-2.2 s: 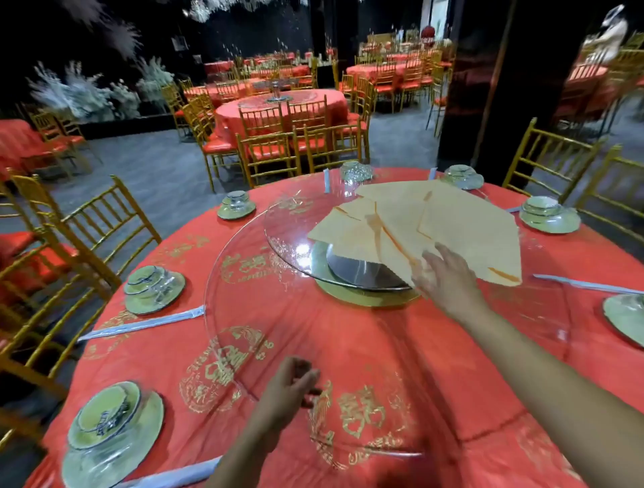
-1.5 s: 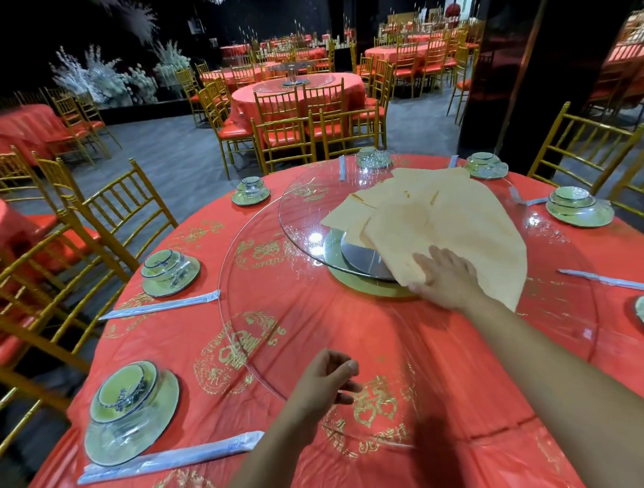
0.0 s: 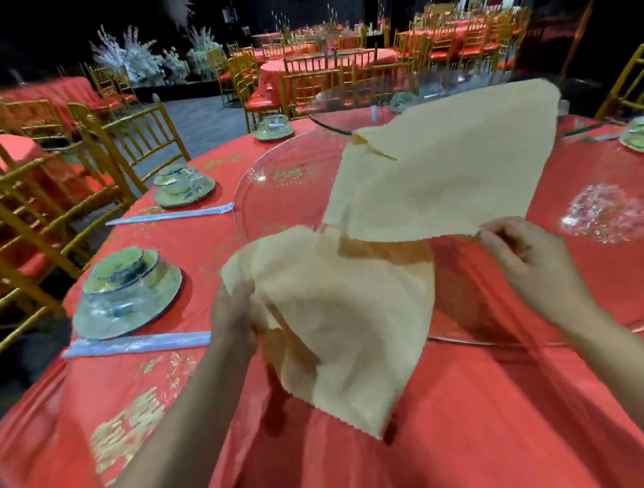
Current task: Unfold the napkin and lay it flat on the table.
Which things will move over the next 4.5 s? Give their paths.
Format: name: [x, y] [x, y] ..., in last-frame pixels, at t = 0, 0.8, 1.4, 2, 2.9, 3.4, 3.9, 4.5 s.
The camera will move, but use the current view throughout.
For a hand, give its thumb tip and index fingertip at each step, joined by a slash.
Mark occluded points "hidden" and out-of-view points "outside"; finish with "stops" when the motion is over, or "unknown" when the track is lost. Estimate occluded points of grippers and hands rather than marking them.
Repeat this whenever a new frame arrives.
pale yellow cloth napkin: [448, 166] [449, 353] [472, 373] [397, 343] [332, 424] [391, 404] [398, 393] [441, 412]
pale yellow cloth napkin: [342, 317] [263, 308] stops
left hand: [253, 283]/[256, 283] [334, 374]/[318, 349] [375, 384]/[381, 371] [284, 342]/[283, 355] [220, 370]/[197, 345] [246, 352]/[214, 326] [277, 252]/[276, 236] outside/[392, 477]
right hand: [482, 233]/[466, 240] [459, 412]/[460, 431] [396, 424]/[397, 403] [449, 345]/[442, 335] [437, 362]/[449, 396] [559, 337]/[579, 306] [534, 325]/[553, 347] [473, 392]/[477, 332]

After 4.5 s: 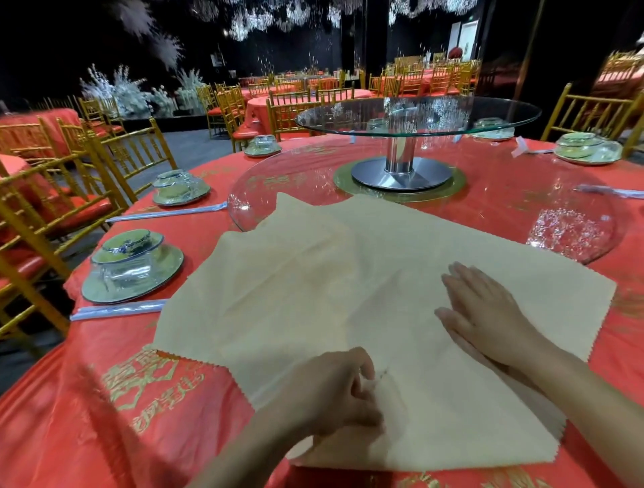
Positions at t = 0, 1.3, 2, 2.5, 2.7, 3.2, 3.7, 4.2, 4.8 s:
pale yellow cloth napkin: [413, 327] [405, 340] [378, 292] [377, 283] [378, 283] [374, 283] [379, 336] [378, 341] [377, 346]
left hand: [385, 417]/[375, 377] [288, 392]/[287, 381] [288, 254]/[285, 249] [268, 266]/[242, 257] [265, 281]/[243, 263] [240, 270]/[233, 285] [227, 327]/[218, 335] [264, 310]/[245, 297] [257, 314]/[249, 323]
right hand: [436, 307]/[441, 276] [464, 375]/[470, 367] [430, 270]/[422, 264] [407, 263]/[417, 247] [434, 251]/[444, 240] [478, 256]/[489, 264] [489, 312]/[500, 312] [484, 327]/[492, 325] [483, 314]/[524, 320]

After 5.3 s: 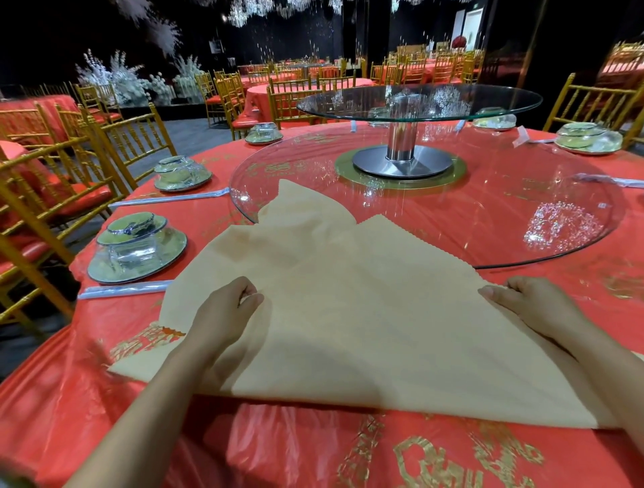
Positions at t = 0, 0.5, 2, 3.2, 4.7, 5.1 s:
left hand: [256, 291]/[252, 301] [255, 285]/[256, 291] [329, 266]/[317, 238] [370, 327]/[354, 290] [395, 378]/[384, 326] unknown
right hand: [481, 288]/[510, 307] [482, 288]/[511, 307] [480, 287]/[511, 308] [484, 296]/[496, 289] [507, 390]/[495, 314] unknown

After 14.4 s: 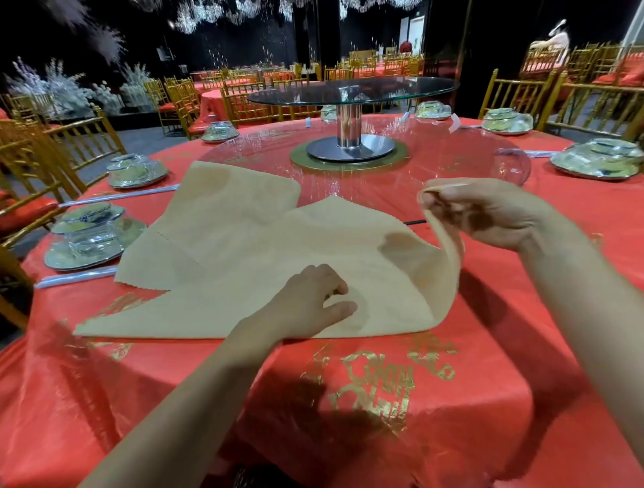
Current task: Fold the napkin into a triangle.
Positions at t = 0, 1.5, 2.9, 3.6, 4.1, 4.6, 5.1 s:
pale yellow cloth napkin: [332, 267] [302, 284] [305, 294] [318, 287] [327, 315] [328, 323] [325, 323]
left hand: [359, 304]/[348, 290] [314, 271]/[319, 261] [235, 238]/[216, 246] [348, 322]/[346, 319] [377, 293]/[374, 269] [364, 287]/[358, 269] [363, 283]/[354, 267]
right hand: [431, 193]/[425, 191] [337, 204]/[343, 204] [359, 193]/[370, 189] [380, 208]/[384, 209] [393, 248]/[400, 249] [391, 245]/[402, 245] [401, 239]/[399, 240]

